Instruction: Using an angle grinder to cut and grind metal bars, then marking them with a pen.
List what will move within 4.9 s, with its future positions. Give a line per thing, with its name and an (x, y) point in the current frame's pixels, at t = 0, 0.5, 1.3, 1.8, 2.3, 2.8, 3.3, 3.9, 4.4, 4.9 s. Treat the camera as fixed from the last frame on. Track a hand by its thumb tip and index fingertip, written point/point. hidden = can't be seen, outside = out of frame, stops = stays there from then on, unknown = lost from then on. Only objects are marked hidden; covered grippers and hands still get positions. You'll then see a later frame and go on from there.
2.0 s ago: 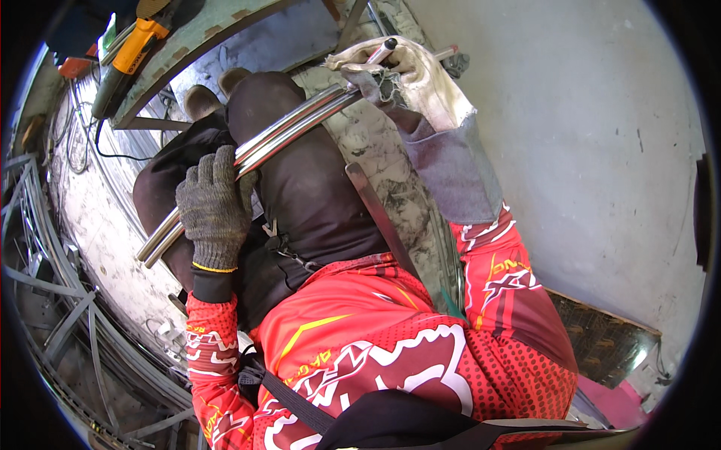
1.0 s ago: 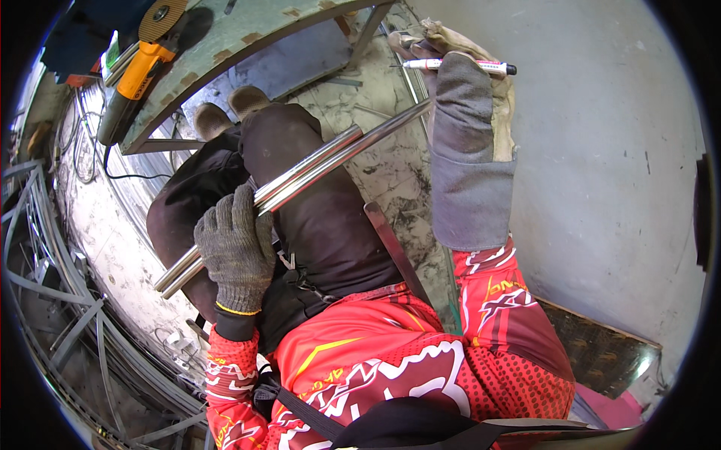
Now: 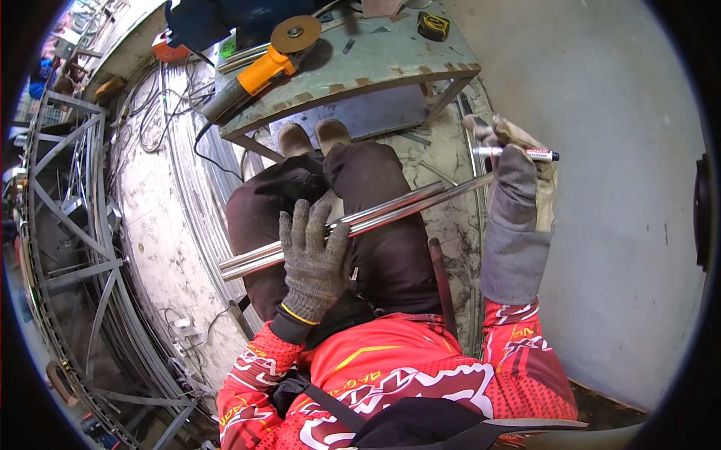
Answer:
white marker pen: (515, 153) (517, 161) (453, 162) (515, 158) (477, 155) (467, 166) (480, 150) (451, 113) (333, 55) (333, 55)
small black marker cap: (348, 46) (348, 46) (348, 46) (370, 78) (408, 140) (416, 178) hidden hidden hidden hidden
left hand: (341, 248)/(342, 222) (340, 236)/(336, 217) (407, 174)/(417, 145) (356, 67)/(351, 52) (397, 150)/(408, 116) (400, 180)/(416, 150) (424, 169)/(425, 153) (412, 124)/(407, 121) (301, 76)/(290, 54) (246, 106)/(236, 90)
right hand: (506, 139)/(483, 110) (521, 152)/(485, 126) (435, 163)/(435, 140) (516, 156)/(513, 135) (480, 147)/(474, 123) (467, 162)/(456, 134) (478, 147)/(463, 117) (446, 113)/(441, 98) (534, 192)/(546, 174) (488, 222)/(494, 200)

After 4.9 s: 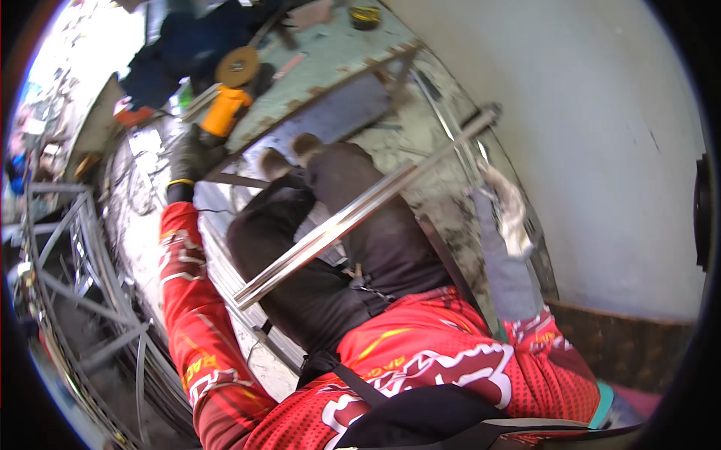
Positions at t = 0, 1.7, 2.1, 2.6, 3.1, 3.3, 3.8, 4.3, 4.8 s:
orange angle grinder: (222, 112) (507, 182) (497, 167) (493, 165) (515, 192) (500, 199) (494, 204) (492, 204) (482, 200)
longer steel tube: (355, 220) (355, 220) (355, 220) (355, 220) (384, 177) (374, 184) (361, 197) (364, 189) (358, 192)
shorter steel tube: (321, 231) (321, 231) (321, 231) (321, 231) (314, 220) (316, 217) (308, 205) (312, 215) (305, 215)
left hand: (222, 139)/(209, 126) (508, 237)/(491, 190) (495, 227)/(477, 182) (467, 214)/(455, 188) (379, 169)/(390, 149) (365, 174)/(377, 155) (336, 191)/(337, 172) (359, 201)/(352, 187) (349, 204)/(340, 194)
right hand: (482, 192)/(483, 168) (527, 190)/(510, 157) (480, 167)/(475, 150) (488, 150)/(484, 131) (508, 199)/(511, 152) (493, 205)/(495, 157) (486, 210)/(489, 164) (484, 210)/(488, 160) (473, 211)/(479, 153)

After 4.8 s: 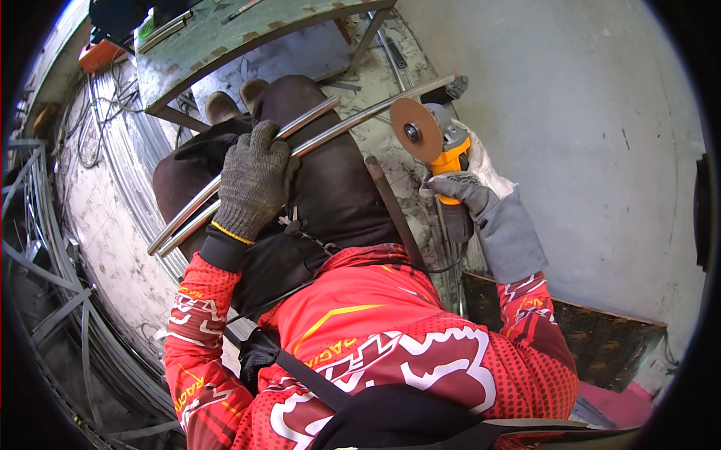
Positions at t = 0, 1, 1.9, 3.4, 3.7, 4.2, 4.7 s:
orange angle grinder: (447, 169) (437, 167) (434, 167) (433, 168) (432, 167) stops
right hand: (435, 182)/(446, 121) (417, 187)/(433, 120) (414, 188)/(431, 123) (413, 189)/(430, 125) (411, 188)/(429, 125) (409, 185)/(431, 121) (407, 184)/(431, 120)

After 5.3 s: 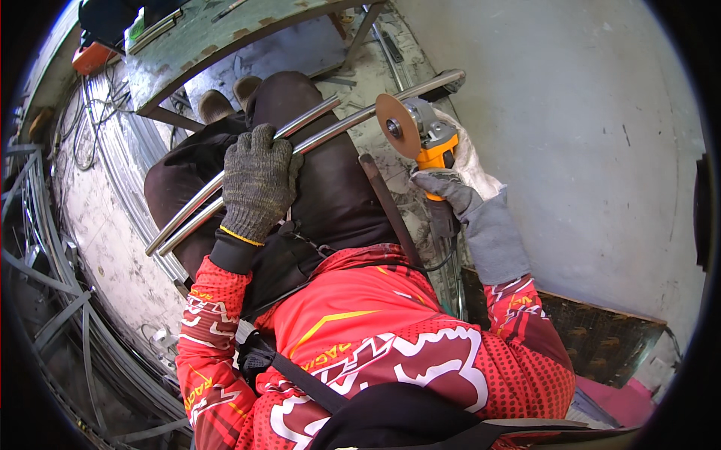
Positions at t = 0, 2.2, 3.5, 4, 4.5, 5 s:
orange angle grinder: (435, 159) (424, 159) (421, 156) stops
right hand: (415, 178)/(433, 114) (402, 178)/(422, 114) stops

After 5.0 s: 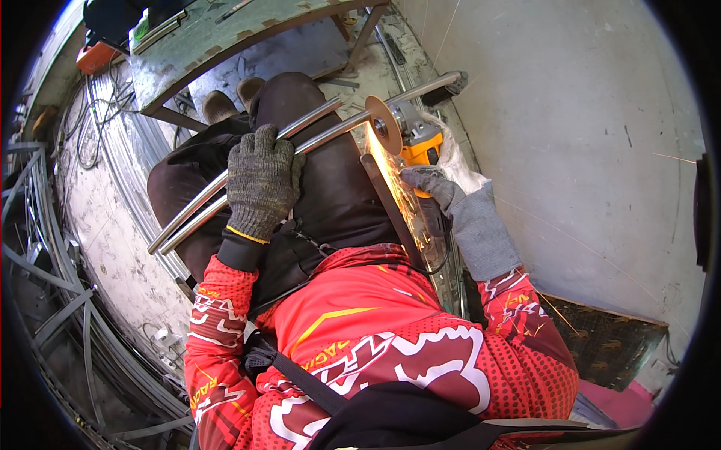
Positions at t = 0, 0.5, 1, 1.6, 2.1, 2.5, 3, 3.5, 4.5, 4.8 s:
orange angle grinder: (420, 155) (419, 154) (420, 155) (420, 159) (419, 154) (423, 155) (431, 150) (433, 149) (426, 153) (430, 155)
longer steel tube: (303, 148) (302, 149) (302, 150) (301, 150) (264, 178) (259, 178) (267, 178) stops
left hand: (298, 158)/(285, 148) (299, 158)/(285, 149) (299, 158)/(285, 149) (298, 158)/(285, 149) (299, 158)/(285, 148) (297, 161)/(285, 150) (279, 176)/(269, 155) stops
right hand: (400, 175)/(422, 118) (399, 176)/(421, 117) (400, 175)/(418, 117) (405, 179)/(418, 125) (400, 171)/(413, 118) (410, 176)/(419, 119) (413, 165)/(426, 111) (418, 161)/(431, 107) (411, 165)/(429, 112) (419, 155)/(432, 113)

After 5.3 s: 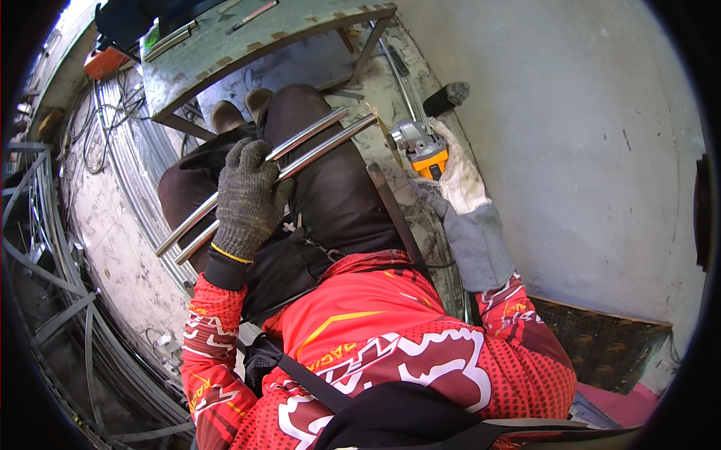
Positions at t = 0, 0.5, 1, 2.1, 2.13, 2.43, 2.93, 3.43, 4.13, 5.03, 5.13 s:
longer steel tube: (273, 181) (272, 183) (273, 183) (270, 185) (270, 185) (270, 181) (266, 180) (234, 197) (18, 254) (231, 205) (234, 207)
left hand: (284, 182)/(273, 172) (285, 186)/(273, 170) (283, 186)/(275, 166) (281, 186)/(272, 168) (281, 185)/(271, 169) (281, 181)/(272, 165) (270, 181)/(267, 160) (232, 214)/(230, 196) unknown
right hand: (412, 180)/(429, 122) (414, 168)/(432, 119) (409, 173)/(424, 122) (404, 176)/(421, 126) (403, 177)/(420, 126) (402, 171)/(421, 126) (415, 155)/(420, 122) (395, 177)/(427, 122) (406, 194)/(421, 128) (413, 176)/(436, 127) (413, 176)/(436, 128)

